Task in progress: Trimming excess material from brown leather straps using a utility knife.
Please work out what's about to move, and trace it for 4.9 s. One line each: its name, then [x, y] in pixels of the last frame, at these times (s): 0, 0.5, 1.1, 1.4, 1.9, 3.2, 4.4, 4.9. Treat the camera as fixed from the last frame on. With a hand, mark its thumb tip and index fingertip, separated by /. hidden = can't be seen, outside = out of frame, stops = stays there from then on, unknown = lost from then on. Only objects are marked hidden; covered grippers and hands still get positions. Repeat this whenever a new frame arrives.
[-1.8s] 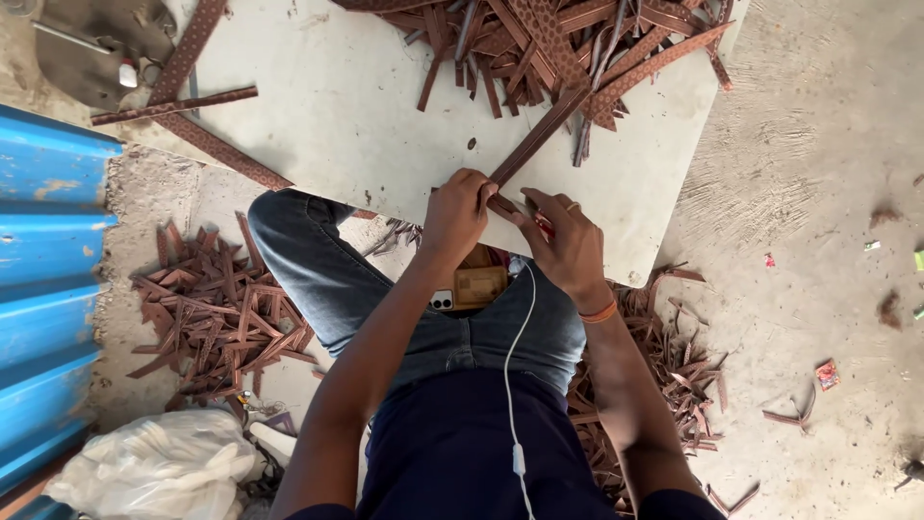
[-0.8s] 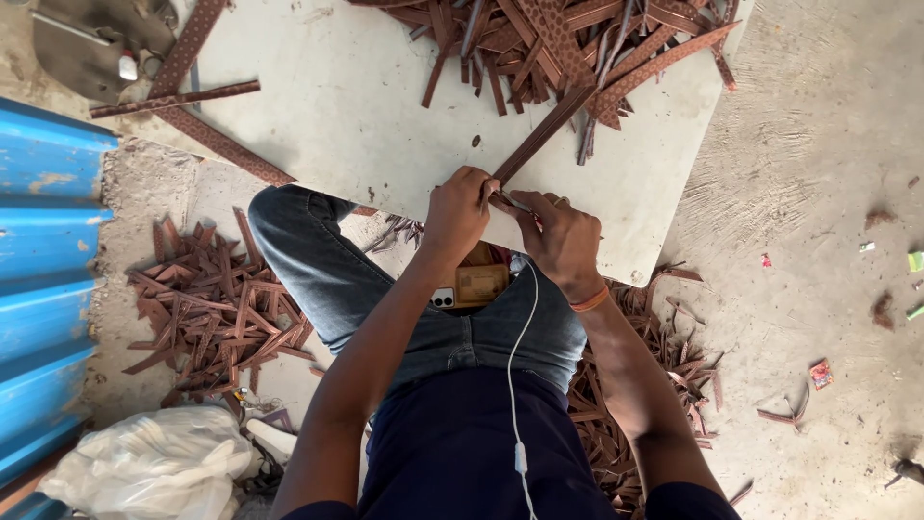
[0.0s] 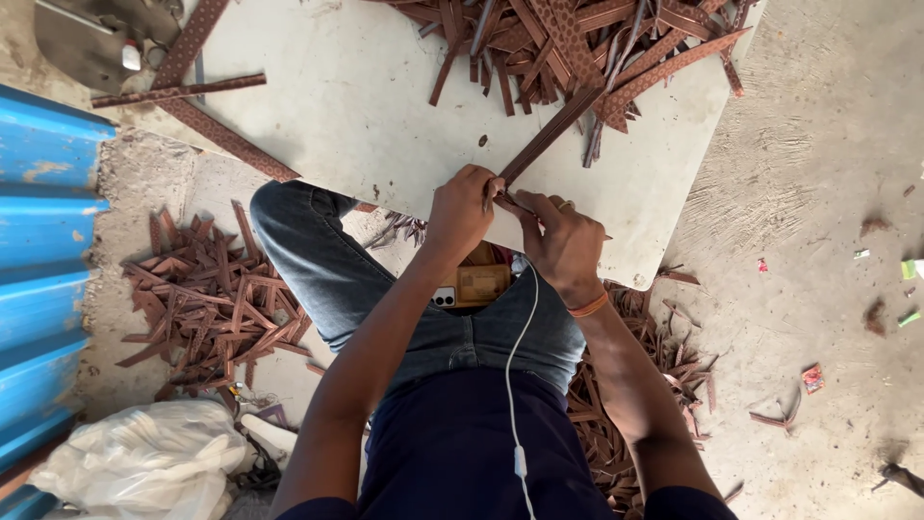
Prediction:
red-handled thread snips: [520, 207] [517, 204] [517, 203] [516, 198] [520, 202] [509, 195] stops
left hand: [498, 180]/[493, 185] [499, 184]/[494, 187] [497, 187]/[493, 189] [490, 195]/[490, 188] [492, 196]/[491, 192] [475, 170]/[480, 178] [469, 175]/[469, 176] [472, 180]/[472, 179]
right hand: [520, 205]/[519, 197] [511, 199]/[515, 190] [514, 200]/[518, 189] [514, 198]/[517, 189] [516, 202]/[515, 188] [507, 202]/[519, 196] [500, 194]/[512, 186] [505, 191]/[518, 183]

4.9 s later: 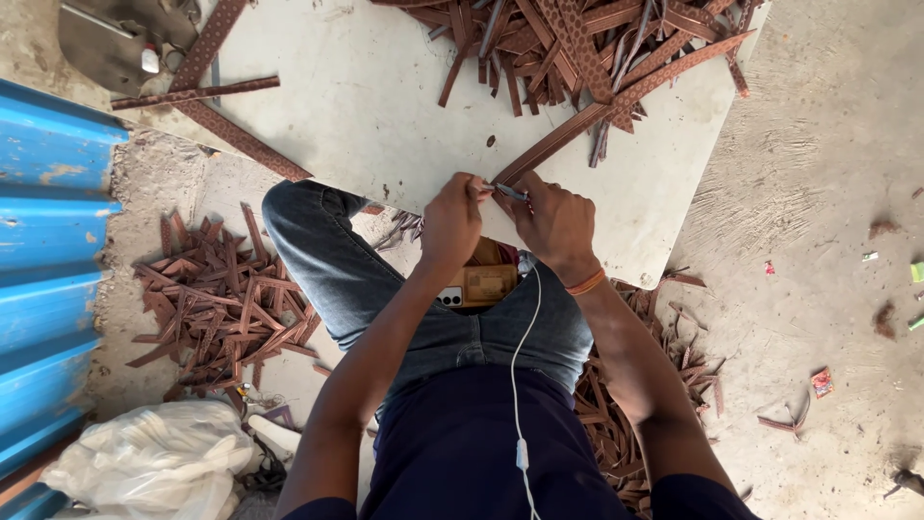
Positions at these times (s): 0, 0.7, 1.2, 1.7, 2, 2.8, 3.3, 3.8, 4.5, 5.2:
red-handled thread snips: [514, 194] [513, 196] [509, 193] [531, 199] [534, 231] [626, 122] [595, 245] [564, 250] [519, 211] [525, 205]
V-shaped brown leather strap: [520, 165] [516, 164] [516, 163] [516, 163] [518, 187] hidden hidden hidden hidden hidden
V-shaped brown leather strap: [647, 84] [647, 84] [647, 84] [647, 84] [647, 84] [678, 76] [601, 221] [515, 184] [521, 157] [525, 160]
left hand: [480, 185]/[480, 185] [474, 168]/[475, 179] [473, 174]/[476, 183] [464, 176]/[470, 182] [383, 172]/[393, 170] [448, 240]/[449, 242] [520, 232]/[531, 222] [505, 181]/[502, 163] [503, 205]/[497, 184] [490, 189]/[492, 187]
right hand: [513, 197]/[525, 189] [512, 202]/[523, 194] [502, 196]/[517, 191] [511, 201]/[528, 190] [515, 228]/[534, 218] [604, 116]/[633, 93] [583, 232]/[574, 236] [547, 242]/[548, 232] [511, 209]/[523, 202] [522, 210]/[528, 197]

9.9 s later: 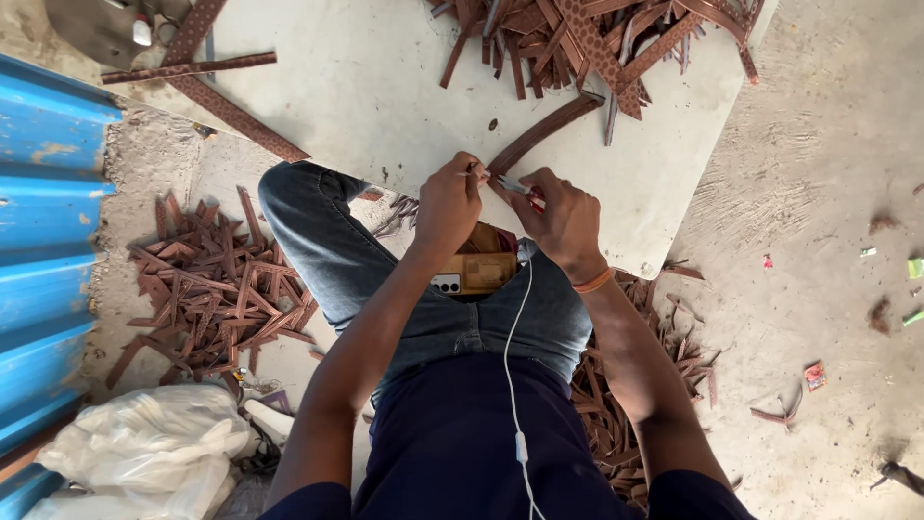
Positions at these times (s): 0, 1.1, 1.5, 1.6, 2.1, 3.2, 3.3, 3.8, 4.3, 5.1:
red-handled thread snips: [524, 192] [513, 191] [517, 191] [515, 188] [513, 203] [659, 168] [662, 195] [582, 249] [569, 198] [560, 206]
V-shaped brown leather strap: hidden hidden hidden hidden hidden [659, 118] [641, 149] [546, 149] [517, 144] [527, 146]
left hand: [478, 171]/[479, 173] [474, 168]/[475, 175] [468, 166]/[470, 173] [470, 167]/[470, 175] [438, 178]/[448, 178] [490, 244]/[494, 234] [511, 233]/[521, 224] [556, 165]/[553, 157] [504, 176]/[508, 161] [507, 167]/[505, 168]
right hand: [512, 194]/[527, 184] [501, 194]/[517, 187] [505, 193]/[520, 185] [501, 191]/[518, 182] [504, 208]/[525, 189] [637, 149]/[650, 138] [635, 182]/[636, 172] [571, 249]/[555, 233] [563, 188]/[568, 166] [540, 193]/[550, 185]

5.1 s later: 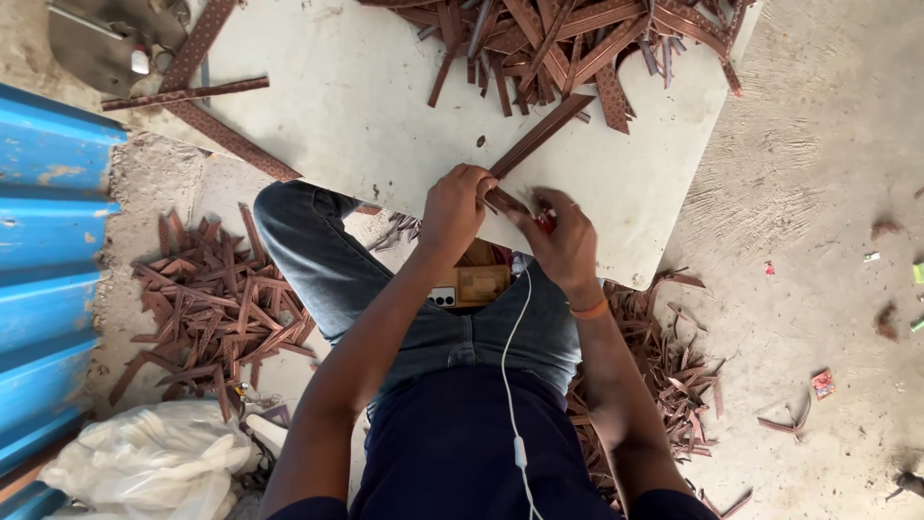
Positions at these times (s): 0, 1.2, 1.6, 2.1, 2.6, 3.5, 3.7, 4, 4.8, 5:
red-handled thread snips: [543, 218] [527, 213] [520, 204] [522, 203] [523, 205] [530, 208] [523, 206] stops
left hand: [491, 181]/[490, 181] [487, 184]/[483, 187] [491, 184]/[488, 186] [492, 186]/[490, 188] [494, 184]/[490, 188] [491, 194]/[486, 189] [489, 189]/[486, 190] [493, 204]/[488, 200] [479, 183]/[480, 182] [485, 183]/[481, 185]

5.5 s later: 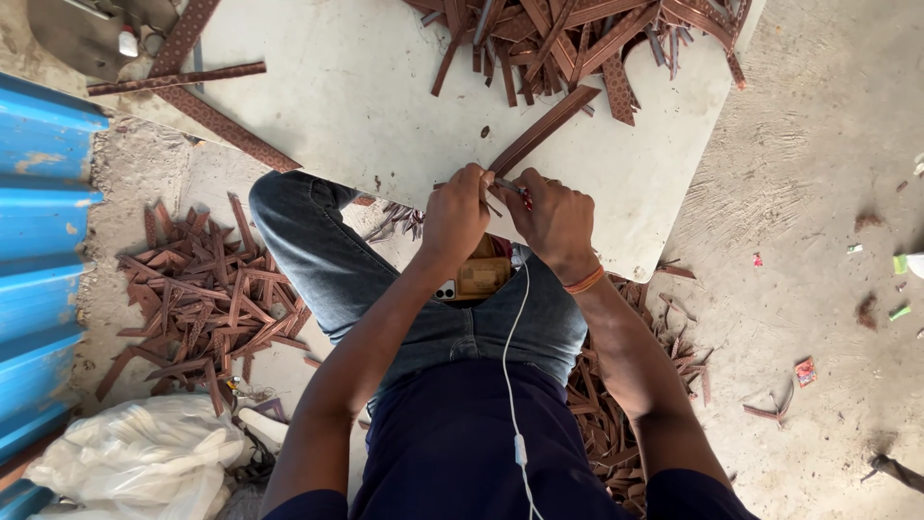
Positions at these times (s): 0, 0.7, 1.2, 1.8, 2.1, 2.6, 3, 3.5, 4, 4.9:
red-handled thread snips: [517, 191] [517, 189] [522, 189] [512, 193] [511, 192] [526, 193] [506, 220] [606, 80] [592, 190] [559, 202]
V-shaped brown leather strap: [510, 156] [511, 159] [511, 159] [509, 158] [511, 161] [511, 165] [478, 169] hidden hidden hidden
V-shaped brown leather strap: hidden hidden hidden hidden hidden hidden hidden [590, 58] [570, 174] [520, 165]
left hand: [491, 181]/[484, 182] [492, 176]/[482, 181] [478, 167]/[478, 167] [474, 161]/[474, 168] [484, 166]/[477, 173] [443, 167]/[448, 172] [412, 211]/[420, 218] [441, 231]/[442, 228] [477, 259]/[476, 253] [510, 202]/[510, 179]
right hand: [505, 190]/[524, 189] [510, 189]/[527, 185] [511, 186]/[527, 187] [500, 192]/[518, 192] [503, 193]/[521, 189] [506, 198]/[529, 188] [471, 224]/[489, 204] [585, 65]/[600, 56] [569, 175]/[579, 176] [555, 204]/[567, 189]

